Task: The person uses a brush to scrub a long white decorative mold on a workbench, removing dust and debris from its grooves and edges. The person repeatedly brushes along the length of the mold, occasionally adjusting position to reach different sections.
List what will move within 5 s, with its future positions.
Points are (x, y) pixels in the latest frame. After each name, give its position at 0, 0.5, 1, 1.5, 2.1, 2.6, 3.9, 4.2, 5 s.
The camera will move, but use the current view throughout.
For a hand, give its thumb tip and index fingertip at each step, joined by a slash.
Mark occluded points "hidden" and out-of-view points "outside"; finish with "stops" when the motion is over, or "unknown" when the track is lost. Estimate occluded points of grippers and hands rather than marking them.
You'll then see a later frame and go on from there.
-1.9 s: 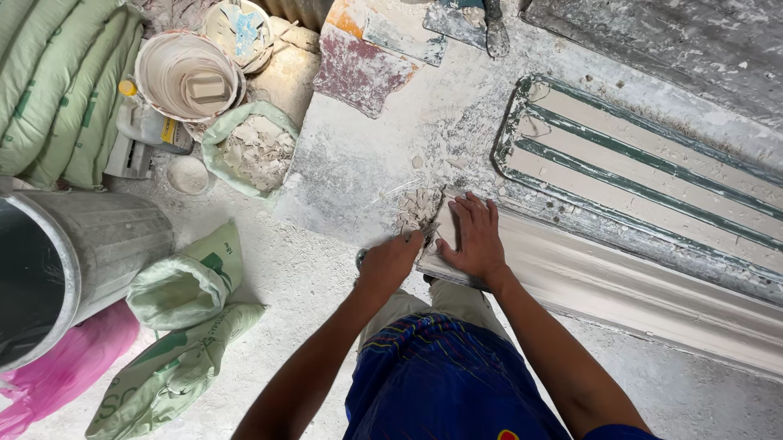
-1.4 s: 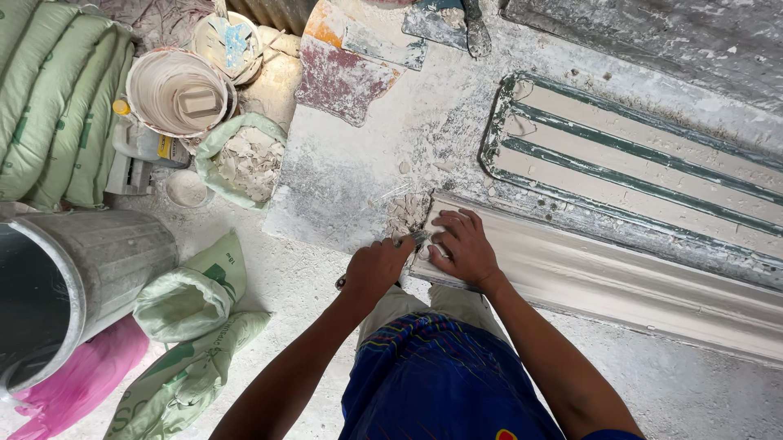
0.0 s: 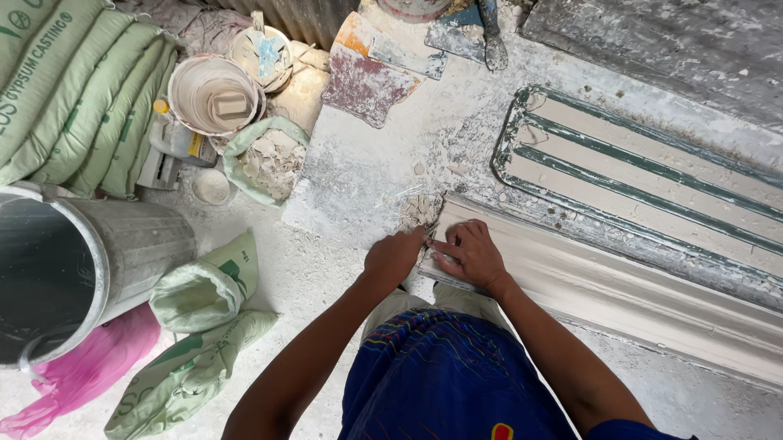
metal putty knife with dark handle: (425, 237) (426, 237) (421, 238) (424, 233) (428, 235) (425, 224) (472, 221) (504, 234) (473, 220)
left hand: (416, 245)/(417, 239) (427, 254)/(424, 250) (411, 248)/(409, 244) (411, 240)/(413, 236) (418, 245)/(416, 241) (423, 230)/(416, 230) (459, 231)/(462, 210) (477, 235)/(480, 216) (487, 246)/(487, 235)
right hand: (437, 256)/(432, 246) (436, 260)/(434, 248) (434, 261)/(431, 247) (433, 259)/(431, 248) (433, 260)/(433, 248) (445, 265)/(443, 244) (493, 233)/(479, 210) (518, 246)/(505, 223) (496, 281)/(492, 237)

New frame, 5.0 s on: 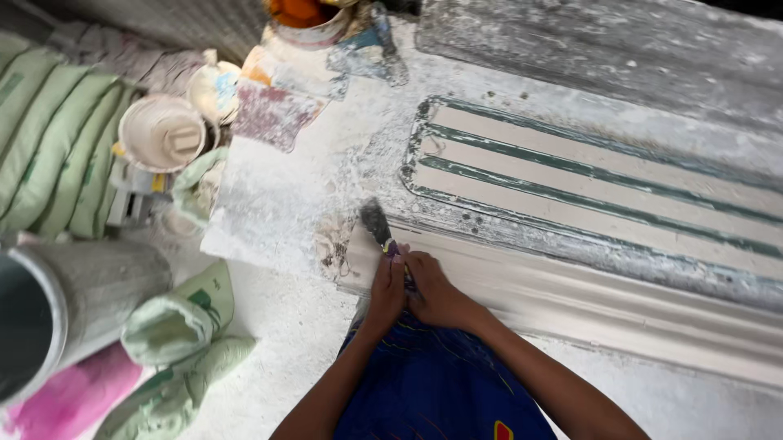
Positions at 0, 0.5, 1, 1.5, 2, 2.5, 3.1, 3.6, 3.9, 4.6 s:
metal putty knife with dark handle: (382, 233) (398, 219) (426, 217) (462, 225) (496, 236) (516, 243) (542, 235) (565, 249) (551, 251) (617, 264)
left hand: (397, 258)/(402, 246) (365, 221)/(386, 210) (406, 207)/(419, 203) (438, 216)/(449, 211) (475, 225)/(485, 222) (495, 235)/(507, 230) (513, 222)/(536, 219) (539, 238)/(559, 231) (536, 248)/(541, 235) (596, 257)/(599, 252)
right hand: (408, 292)/(399, 249) (516, 301)/(562, 276) (511, 300)/(559, 277) (511, 298)/(557, 277) (511, 302)/(561, 279) (515, 303)/(563, 283) (642, 310)/(673, 295) (637, 308)/(670, 290) (637, 308)/(674, 293) (643, 310)/(685, 295)

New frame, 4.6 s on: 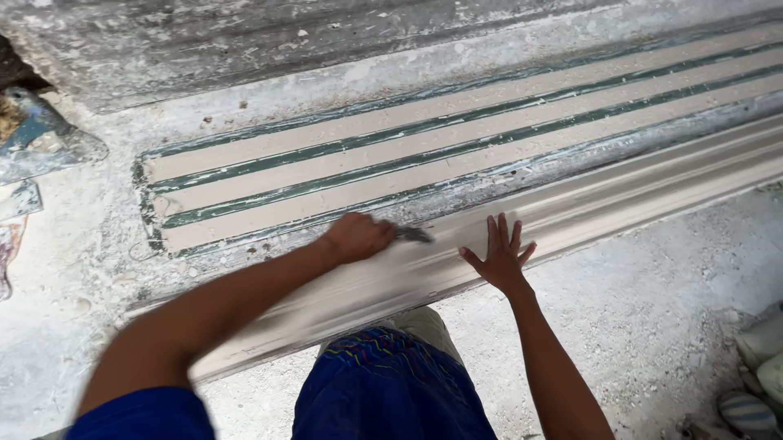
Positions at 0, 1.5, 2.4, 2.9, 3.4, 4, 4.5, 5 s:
metal putty knife with dark handle: (403, 232) (419, 223) (431, 220) (464, 218) (499, 205) (581, 184) (656, 163) (626, 161)
left hand: (380, 237)/(384, 230) (387, 226)/(406, 211) (413, 229)/(424, 214) (443, 221)/(456, 206) (492, 212)/(496, 196) (564, 190)/(563, 182) (633, 163)/(643, 150) (602, 167)/(619, 154)
right hand: (461, 253)/(492, 218) (558, 209)/(564, 185) (556, 216)/(575, 192) (557, 212)/(578, 184) (583, 209)/(615, 185) (587, 209)/(619, 182) (620, 208)/(651, 186) (723, 161)/(743, 141)

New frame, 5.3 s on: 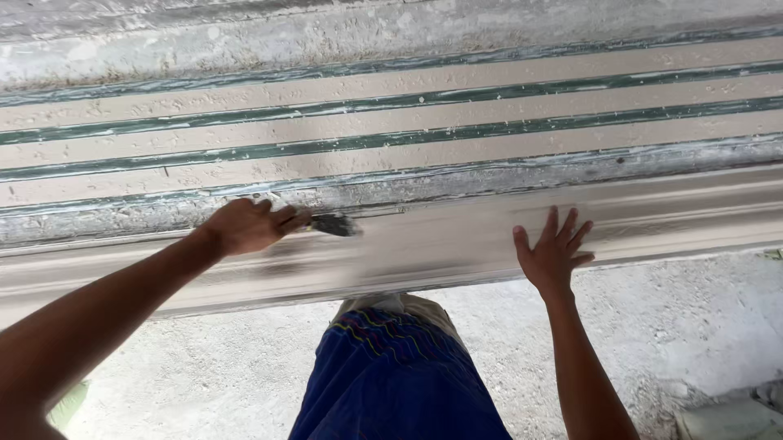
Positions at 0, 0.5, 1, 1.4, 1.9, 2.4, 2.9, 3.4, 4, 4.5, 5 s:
metal putty knife with dark handle: (321, 222) (391, 220) (464, 204) (586, 183) (575, 192) (636, 185) (697, 168) (694, 171) (699, 180) (715, 174) (768, 177)
left hand: (291, 224)/(327, 210) (362, 220)/(386, 208) (434, 205)/(448, 196) (564, 187)/(569, 181) (544, 199)/(562, 186) (604, 189)/(609, 184) (668, 173)/(678, 162) (661, 174)/(681, 162) (681, 182)/(684, 177) (685, 171)/(699, 167) (750, 179)/(764, 168)
right hand: (516, 231)/(556, 209) (531, 233)/(572, 208) (552, 245)/(590, 224) (591, 238)/(626, 214) (667, 212)/(689, 189) (661, 219)/(685, 195) (726, 212)/(744, 188) outside (777, 207)/outside outside outside

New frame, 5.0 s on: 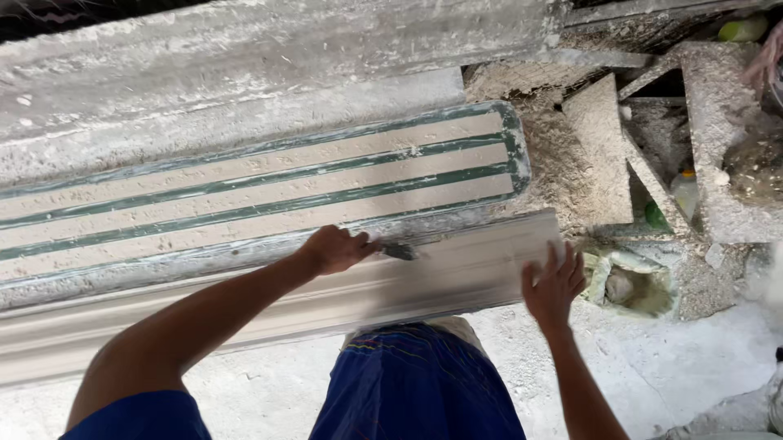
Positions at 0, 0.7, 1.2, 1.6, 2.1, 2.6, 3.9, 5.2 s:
metal putty knife with dark handle: (389, 248) (419, 240) (418, 245) (432, 244) (439, 240) (484, 235) (502, 235) outside
left hand: (368, 251)/(390, 240) (386, 244)/(408, 233) (395, 248)/(418, 237) (411, 245)/(430, 235) (420, 244)/(439, 233) (451, 241)/(466, 228) (493, 256)/(491, 239) outside
right hand: (528, 263)/(553, 242) (528, 247)/(545, 233) (530, 251)/(548, 242) (528, 252)/(543, 242) (528, 253)/(545, 243) (527, 252)/(546, 239) (530, 247)/(540, 236) (49, 433)/(49, 416)

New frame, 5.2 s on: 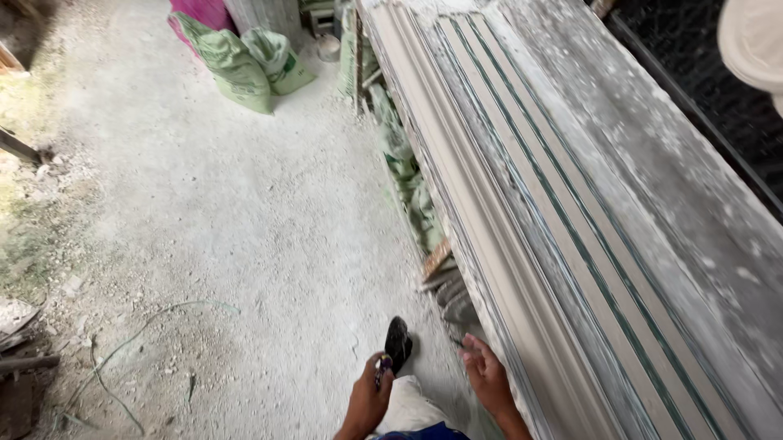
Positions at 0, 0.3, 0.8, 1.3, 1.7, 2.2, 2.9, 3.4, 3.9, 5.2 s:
metal putty knife with dark handle: (383, 365) (379, 265) (352, 127) (368, 118) (346, 50) (353, 31) (352, 26) (351, 21) (318, 75) (355, 28)
left hand: (389, 371)/(380, 352) (378, 279)/(373, 273) (357, 134)/(355, 140) (367, 114)/(370, 121) (341, 60)/(340, 58) (355, 44)/(352, 42) (354, 41)/(350, 36) (351, 35)/(348, 37) (318, 76)/(318, 86) (341, 18)/(347, 26)
right hand: (468, 355)/(468, 339) (455, 254)/(451, 264) (429, 131)/(429, 132) (399, 82)/(400, 85) (377, 72)/(391, 62) (371, 69)/(385, 57) (372, 68)/(386, 57) (372, 69)/(386, 57) (368, 70)/(382, 59) (380, 124)/(397, 141)

